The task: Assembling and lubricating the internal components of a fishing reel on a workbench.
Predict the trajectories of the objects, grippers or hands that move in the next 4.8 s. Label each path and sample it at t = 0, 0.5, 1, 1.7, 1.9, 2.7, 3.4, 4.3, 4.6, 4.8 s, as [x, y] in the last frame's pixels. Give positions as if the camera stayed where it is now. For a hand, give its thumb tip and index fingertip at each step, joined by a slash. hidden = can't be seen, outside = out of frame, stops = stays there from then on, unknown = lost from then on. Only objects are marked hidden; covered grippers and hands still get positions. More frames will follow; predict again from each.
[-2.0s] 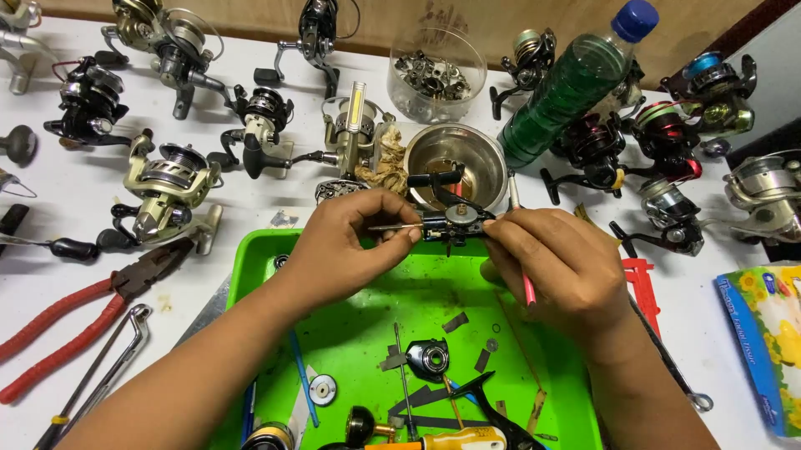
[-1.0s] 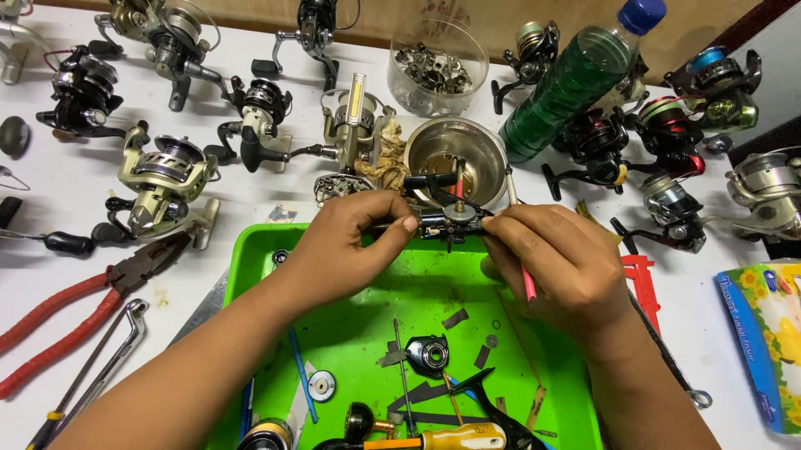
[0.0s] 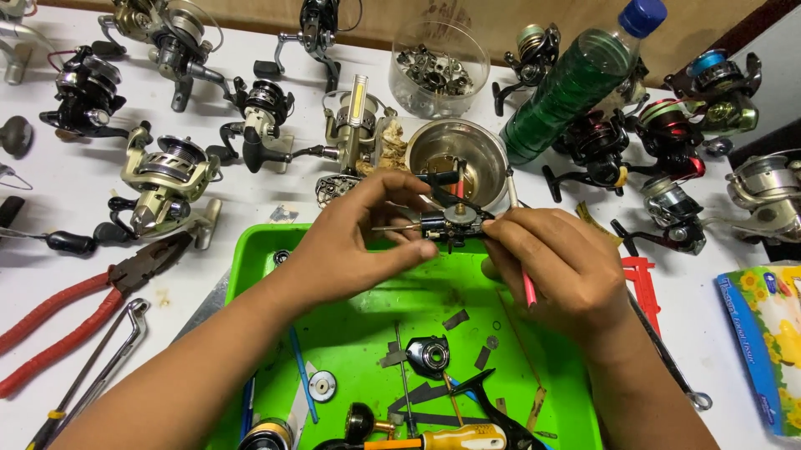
pink-handled small brush: [521, 239] [586, 230] [584, 236] [558, 239] [549, 240] [574, 216] [564, 251] [560, 256] [549, 259] [550, 257]
left hand: [432, 253]/[428, 195] [426, 248]/[421, 214] [425, 247]/[422, 207] [426, 250]/[424, 207] [425, 249]/[424, 206] [427, 252]/[427, 208] stops
right hand: [486, 233]/[490, 227] [556, 237]/[568, 216] [556, 230]/[575, 217] [534, 238]/[545, 222] [527, 238]/[538, 222] [558, 220]/[589, 193] [540, 263]/[566, 254] [533, 266]/[560, 261] [517, 270]/[547, 261] [519, 265]/[552, 258]

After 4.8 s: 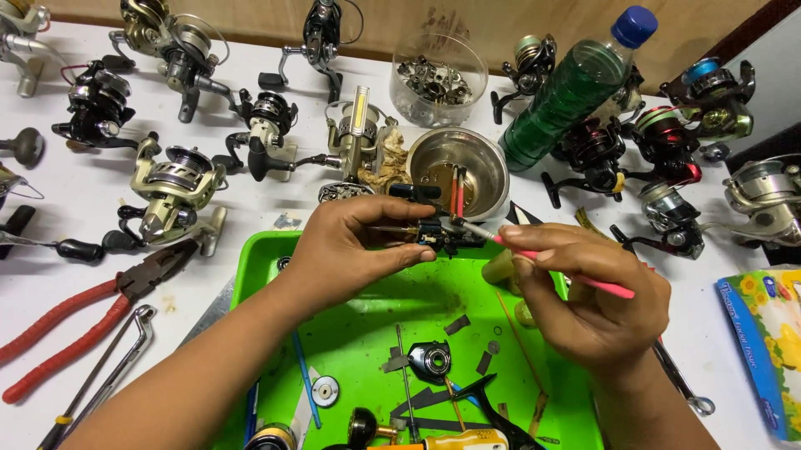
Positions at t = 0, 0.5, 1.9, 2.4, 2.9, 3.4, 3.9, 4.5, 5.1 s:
pink-handled small brush: [547, 260] [530, 262] [539, 240] [540, 274] [544, 262] [544, 224] [525, 234] [533, 232] [532, 232]
left hand: [428, 259]/[431, 212] [426, 254]/[428, 209] [427, 260]/[429, 218] [428, 261]/[429, 216] [425, 255]/[426, 212] [422, 246]/[420, 205] [430, 257]/[428, 216] [415, 227]/[413, 236] [416, 228]/[412, 231]
right hand: [517, 268]/[548, 261] [492, 266]/[519, 264] [519, 245]/[552, 234] [512, 272]/[547, 272] [518, 261]/[555, 265] [497, 242]/[502, 224] [482, 247]/[488, 235] [490, 242]/[498, 233] [491, 244]/[498, 235]

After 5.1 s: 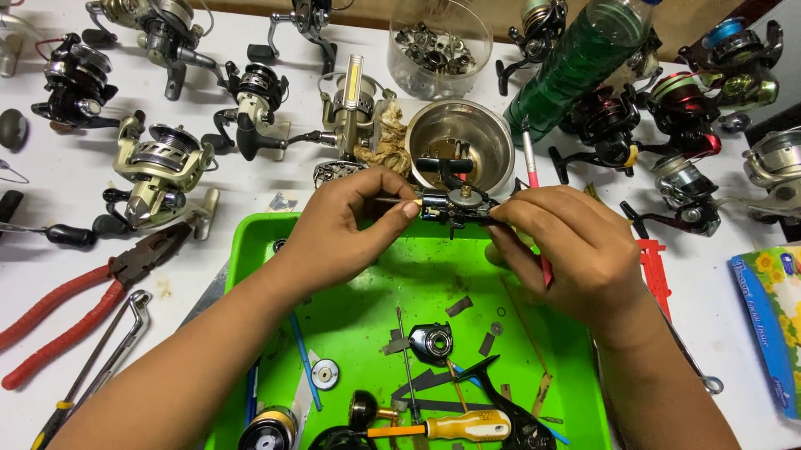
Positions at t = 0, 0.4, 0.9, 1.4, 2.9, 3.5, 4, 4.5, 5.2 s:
left hand: [414, 207]/[410, 211] [414, 206]/[407, 217] [414, 209]/[410, 218] [415, 212]/[410, 217] [411, 215]/[407, 222] [410, 208]/[401, 228] [414, 218]/[413, 217] [415, 217]/[412, 218] [414, 209]/[405, 228]

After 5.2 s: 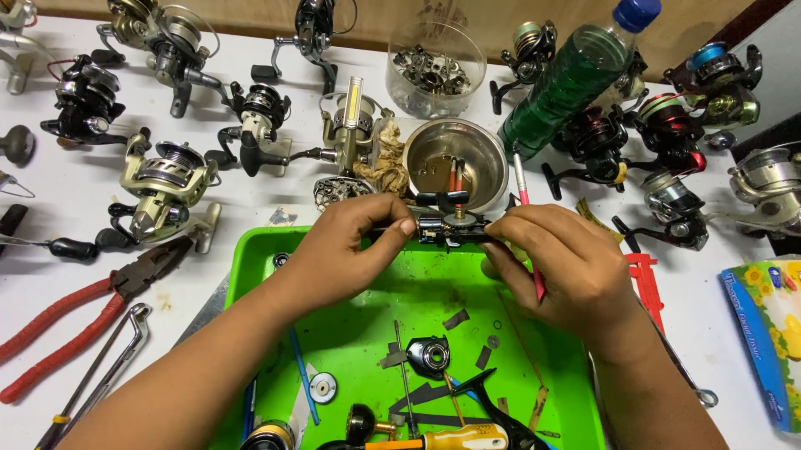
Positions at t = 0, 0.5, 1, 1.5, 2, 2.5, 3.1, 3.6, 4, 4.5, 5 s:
open black fishing reel body: [451, 226] [452, 224] [451, 223] [454, 221] [451, 225] [440, 220] stops
pink-handled small brush: [528, 225] [530, 226] [529, 226] [532, 224] [526, 229] [665, 215] [602, 275] [574, 270] [576, 260] [590, 257] [619, 256]
left hand: [411, 224]/[402, 242] [409, 224]/[406, 235] [410, 227]/[404, 239] [412, 233]/[412, 225] [416, 231]/[418, 214] [414, 235]/[404, 213] [407, 237]/[392, 212] stops
right hand: [488, 242]/[495, 229] [489, 244]/[495, 231] [490, 242]/[492, 235] [492, 242]/[497, 236] [495, 241]/[489, 240] [633, 204]/[637, 185] [592, 272]/[594, 265] [561, 269]/[567, 266] [567, 255]/[580, 248] [574, 254]/[586, 246] [616, 247]/[622, 244]

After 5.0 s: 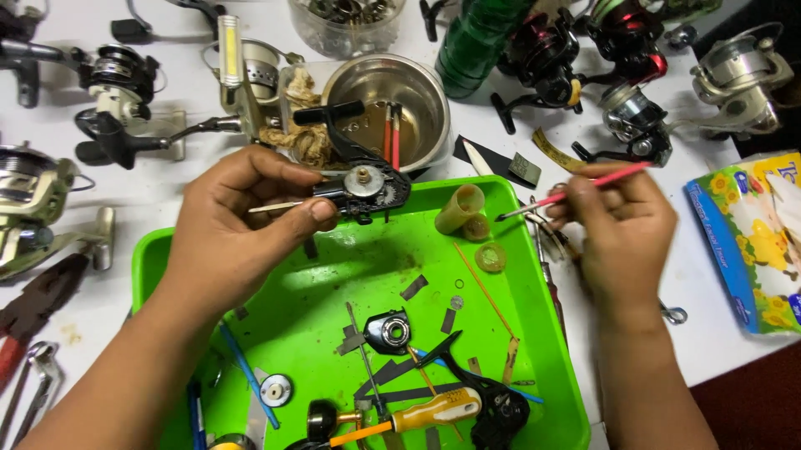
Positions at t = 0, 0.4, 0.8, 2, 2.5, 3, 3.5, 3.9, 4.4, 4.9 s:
pink-handled small brush: [576, 190] [625, 190] [492, 198] [455, 233] [453, 213] [459, 211] [468, 215] [469, 223] [484, 215] [487, 218]
left hand: [328, 210]/[310, 187] [336, 214]/[319, 194] [334, 216]/[321, 194] [338, 213]/[324, 194] [333, 212]/[321, 189] [330, 204]/[316, 178] [316, 191]/[314, 181] [315, 185]/[320, 178] [325, 195]/[323, 177] [323, 194]/[325, 178]
right hand: [572, 180]/[579, 176] [647, 179]/[661, 146] [482, 194]/[503, 163] [436, 234]/[434, 212] [405, 221]/[400, 197] [397, 213]/[388, 192] [405, 209]/[394, 194] [406, 212]/[398, 197] [414, 206]/[411, 196] [412, 210]/[413, 199]

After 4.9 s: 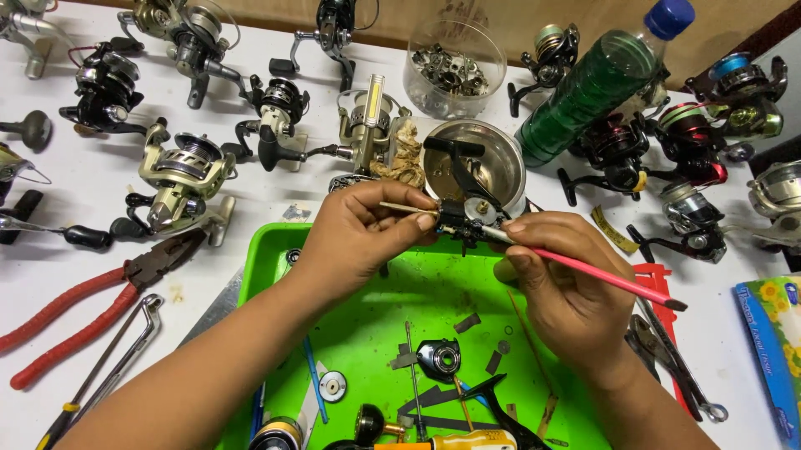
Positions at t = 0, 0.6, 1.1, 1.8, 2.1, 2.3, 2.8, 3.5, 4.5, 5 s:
pink-handled small brush: [579, 266] [578, 272] [575, 279] [574, 283] [561, 283] [562, 288] [568, 286] [576, 297] [549, 309] [548, 317]
left hand: [430, 221]/[432, 209] [431, 221]/[430, 211] [435, 227]/[436, 215] [432, 226]/[433, 212] [433, 228]/[434, 215] [435, 227]/[435, 216] [435, 232]/[436, 220] stops
right hand: [514, 248]/[515, 239] [514, 253]/[516, 242] [508, 258]/[512, 242] [505, 257]/[517, 255] [499, 252]/[503, 256] [499, 255]/[508, 259] [512, 257]/[510, 264] [520, 265]/[515, 275] [506, 271]/[503, 274] [506, 287]/[510, 281]

